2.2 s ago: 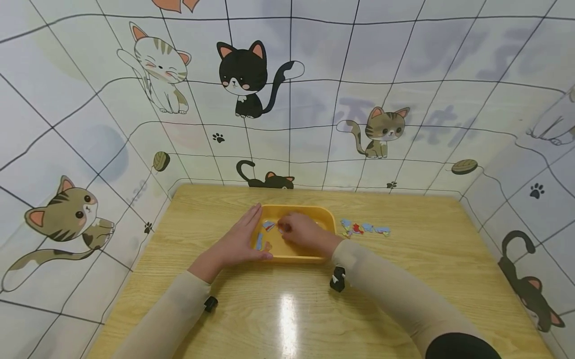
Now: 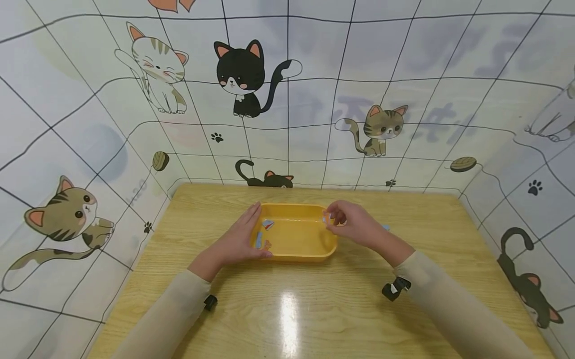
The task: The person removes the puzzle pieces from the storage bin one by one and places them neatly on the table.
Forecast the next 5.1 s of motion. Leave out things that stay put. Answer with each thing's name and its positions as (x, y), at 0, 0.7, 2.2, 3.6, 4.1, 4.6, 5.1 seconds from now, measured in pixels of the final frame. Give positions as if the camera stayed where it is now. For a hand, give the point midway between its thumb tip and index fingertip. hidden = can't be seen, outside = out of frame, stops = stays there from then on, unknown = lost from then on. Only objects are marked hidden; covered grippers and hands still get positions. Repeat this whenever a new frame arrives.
orange patterned puzzle piece: (330, 217) (354, 217) (400, 227) (397, 230) (396, 230) hidden hidden
right hand: (330, 221) (357, 220) (403, 230) (399, 233) (399, 233) (387, 218) (346, 216)

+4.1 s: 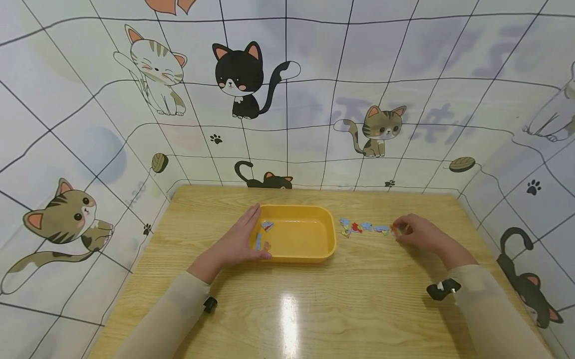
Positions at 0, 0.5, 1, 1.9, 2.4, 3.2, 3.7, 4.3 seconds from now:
right hand: (398, 233) (387, 218) (345, 217) (286, 219) (272, 225) (270, 229) stops

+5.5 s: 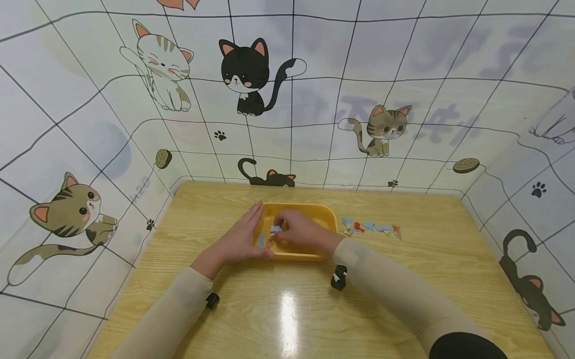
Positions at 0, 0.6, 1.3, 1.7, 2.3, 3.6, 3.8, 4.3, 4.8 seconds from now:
blue and red puzzle piece: (276, 229) (301, 225) (335, 224) (363, 224) (399, 221) (409, 231) stops
right hand: (278, 232) (303, 229) (336, 228) (362, 226) (401, 225) (412, 232) (411, 232) (411, 233) (396, 218)

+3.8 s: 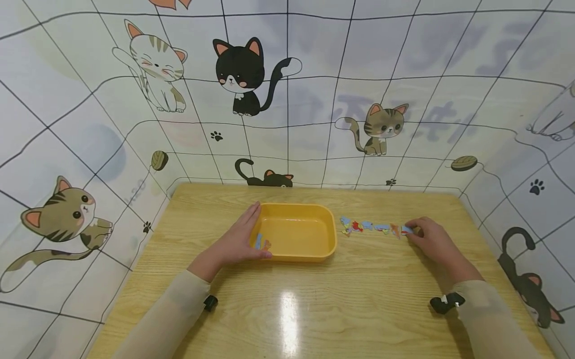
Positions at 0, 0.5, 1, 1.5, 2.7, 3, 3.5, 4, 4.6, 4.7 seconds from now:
orange puzzle piece: (267, 243) (267, 243) (267, 243) (267, 243) (267, 243) (267, 243) (266, 244) (268, 242) (277, 236) (279, 234)
right hand: (410, 231) (410, 232) (395, 217) (345, 216) (274, 238) (271, 242) (270, 244) (272, 245) (282, 238) (285, 235)

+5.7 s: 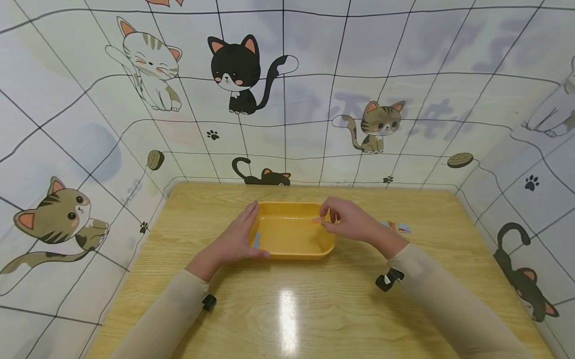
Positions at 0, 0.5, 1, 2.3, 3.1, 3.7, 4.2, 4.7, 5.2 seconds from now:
orange puzzle piece: (319, 219) (343, 217) (367, 215) (417, 225) (416, 231) stops
right hand: (325, 221) (351, 219) (373, 218) (420, 227) (421, 233) (421, 234) (419, 232) (397, 221) (352, 217)

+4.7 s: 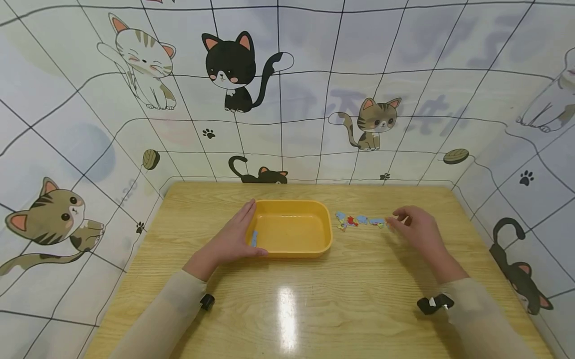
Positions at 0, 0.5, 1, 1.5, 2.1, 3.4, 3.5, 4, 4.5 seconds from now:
right hand: (394, 218) (349, 214) (303, 222) (280, 232) (264, 237) stops

